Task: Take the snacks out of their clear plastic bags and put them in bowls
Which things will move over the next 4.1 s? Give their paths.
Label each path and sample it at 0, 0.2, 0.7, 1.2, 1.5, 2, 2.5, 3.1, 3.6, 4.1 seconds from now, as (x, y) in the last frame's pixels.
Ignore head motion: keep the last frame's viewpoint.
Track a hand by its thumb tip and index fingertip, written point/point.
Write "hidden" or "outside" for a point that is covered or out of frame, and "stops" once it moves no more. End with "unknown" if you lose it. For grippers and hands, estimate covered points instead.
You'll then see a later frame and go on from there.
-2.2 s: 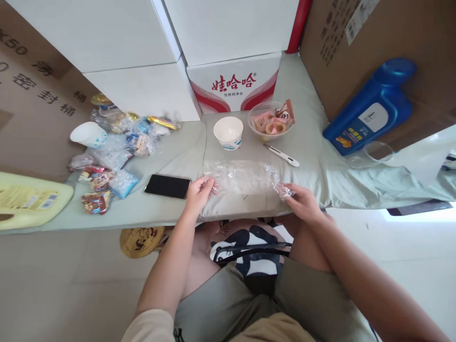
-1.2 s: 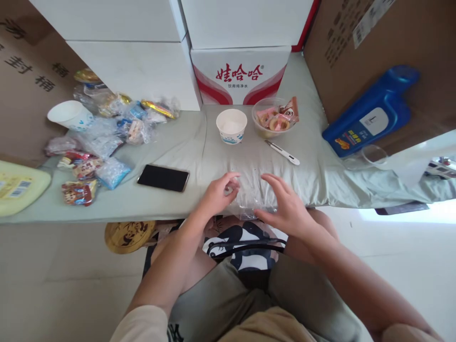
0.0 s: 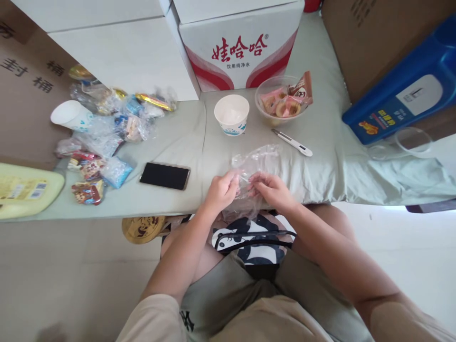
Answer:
clear plastic bag: (249, 182) (244, 176) (245, 194) (250, 178) (246, 177) (243, 185) (247, 178) (214, 134) hidden hidden
left hand: (240, 178)/(244, 172) (236, 176)/(239, 169) (225, 165)/(231, 182) (235, 178)/(233, 165) (239, 174)/(239, 172) (235, 182)/(231, 181) (250, 188)/(246, 171) (214, 140)/(211, 140) unknown
right hand: (248, 185)/(248, 183) (253, 176)/(249, 172) (272, 160)/(265, 188) (263, 171)/(275, 152) (253, 176)/(255, 172) (258, 176)/(258, 177) (249, 185)/(250, 185) (251, 168)/(249, 171) (253, 166)/(252, 171) (241, 173)/(242, 178)

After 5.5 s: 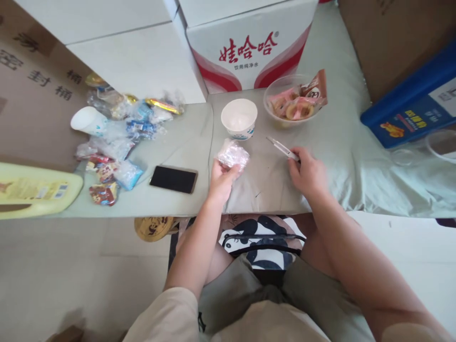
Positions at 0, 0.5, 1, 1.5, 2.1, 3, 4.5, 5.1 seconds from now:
clear plastic bag: (233, 155) (218, 154) (241, 169) (244, 166) (243, 168) (251, 194) (237, 191) (237, 193)
pale orange snack packet: (232, 156) (218, 154) (244, 170) (242, 167) (251, 164) (251, 181) (285, 100) (296, 96)
white utility knife: (284, 149) (269, 153) (286, 151) stops
left hand: (241, 165)/(230, 155) (226, 163)/(209, 149) (236, 169)/(231, 163) unknown
right hand: (288, 161)/(286, 155) (275, 163)/(271, 157) (253, 180)/(249, 164) (280, 161)/(278, 159) (275, 167)/(272, 169) (273, 196)/(270, 178) (281, 88)/(285, 86) (267, 214)/(251, 196)

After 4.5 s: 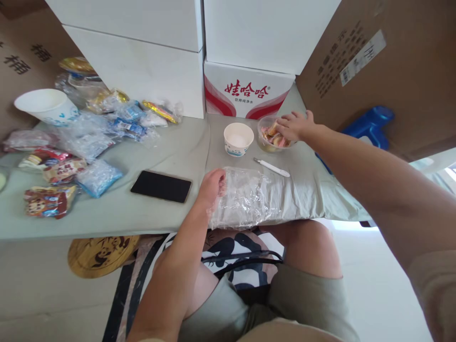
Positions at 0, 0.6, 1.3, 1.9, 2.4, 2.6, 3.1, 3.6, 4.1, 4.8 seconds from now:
clear plastic bag: (244, 197) (238, 200) (247, 192) (251, 180) (248, 189) (248, 194) (251, 209) (249, 190) (253, 177) (250, 179)
left hand: (225, 173)/(221, 180) (236, 211)/(235, 189) (231, 207)/(238, 198) (218, 182)/(216, 181) (217, 181)/(218, 180) (215, 187)/(215, 181) (229, 195)/(234, 187) (244, 185)/(242, 179) (242, 170)/(237, 170) (244, 175)/(234, 161)
right hand: (273, 122)/(274, 122) (260, 222)/(246, 206) (271, 218)/(261, 195) (290, 190)/(284, 194) (280, 190)/(277, 183) (279, 191)/(279, 178) (263, 216)/(260, 186) (255, 185)/(255, 189) (266, 175)/(263, 176) (265, 173)/(268, 161)

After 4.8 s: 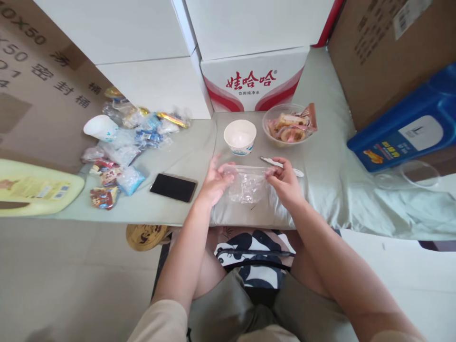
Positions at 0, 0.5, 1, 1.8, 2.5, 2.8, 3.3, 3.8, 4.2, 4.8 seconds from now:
clear plastic bag: (247, 182) (252, 179) (254, 171) (240, 163) (237, 137) hidden hidden hidden hidden hidden
clear plastic bag: (149, 140) (149, 140) (149, 140) (149, 140) hidden hidden hidden (153, 150) (237, 190) (239, 176)
blue snack packet: (147, 139) (147, 139) (147, 139) (147, 139) (147, 139) (147, 139) (147, 141) (146, 143) (237, 173) (242, 177)
left hand: (237, 180)/(231, 163) (240, 175)/(238, 173) (241, 173)/(235, 164) (239, 163)/(231, 166) (234, 122)/(230, 119) (162, 125)/(163, 124) unknown
right hand: (264, 176)/(270, 161) (263, 174)/(263, 174) (264, 176)/(266, 169) (262, 170)/(258, 165) (257, 169)/(252, 170) (254, 176)/(248, 177) (247, 183)/(244, 186) (247, 185)/(242, 187) (245, 195)/(237, 184) (248, 186)/(247, 189)

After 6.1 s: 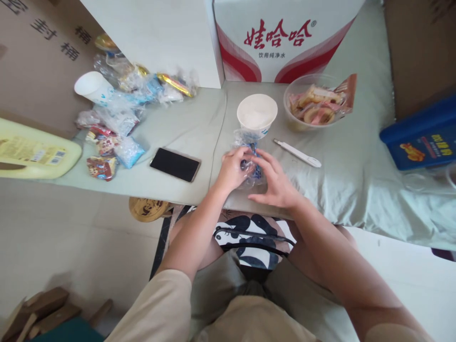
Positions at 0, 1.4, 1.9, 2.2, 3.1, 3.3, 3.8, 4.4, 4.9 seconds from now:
clear plastic bag: (249, 157) (259, 158) (260, 167) (255, 162) (260, 146) (263, 149) (266, 161) (260, 161) (257, 170)
blue snack packet: (252, 163) (263, 164) (257, 176) (256, 163) (261, 146) (263, 149) (265, 162) (266, 164) (268, 166)
white utility knife: (299, 154) (299, 154) (299, 154) (299, 154) (296, 149) (277, 153) (308, 151) (312, 155) (312, 155)
left hand: (254, 166)/(253, 153) (258, 170)/(240, 135) (261, 169)/(262, 155) (256, 165)/(251, 142) (266, 153)/(240, 131) (269, 153)/(248, 133) (258, 158)/(248, 145) (223, 153)/(220, 151) (233, 161)/(230, 151)
right hand: (247, 191)/(248, 161) (258, 168)/(261, 151) (269, 163)/(269, 160) (267, 172)/(254, 161) (305, 156)/(298, 157) (292, 160)/(282, 165) (315, 157)/(311, 148) (309, 161)/(302, 159) (291, 188)/(283, 191)

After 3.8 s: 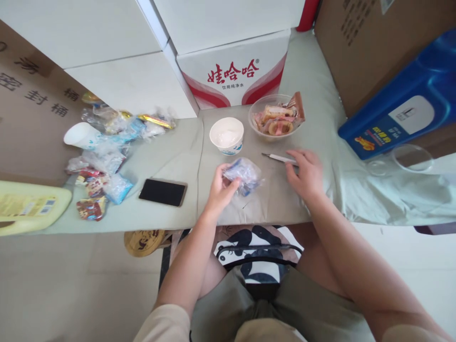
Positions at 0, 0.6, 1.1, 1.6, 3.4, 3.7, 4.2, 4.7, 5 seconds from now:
clear plastic bag: (244, 176) (240, 176) (238, 185) (237, 202) (229, 186) (233, 190) (243, 188) (247, 187) (246, 196)
blue snack packet: (242, 177) (246, 178) (247, 179) (244, 186) (270, 102) stops
left hand: (235, 175)/(226, 164) (205, 175)/(203, 173) (216, 180)/(213, 171) (228, 185)/(229, 183) unknown
right hand: (286, 164)/(282, 156) (281, 169)/(275, 168) (269, 197)/(263, 201) (251, 192)/(246, 177) (262, 226)/(247, 203) (268, 216)/(261, 212) (283, 199)/(283, 202) (285, 194)/(285, 194) (288, 188)/(288, 190)

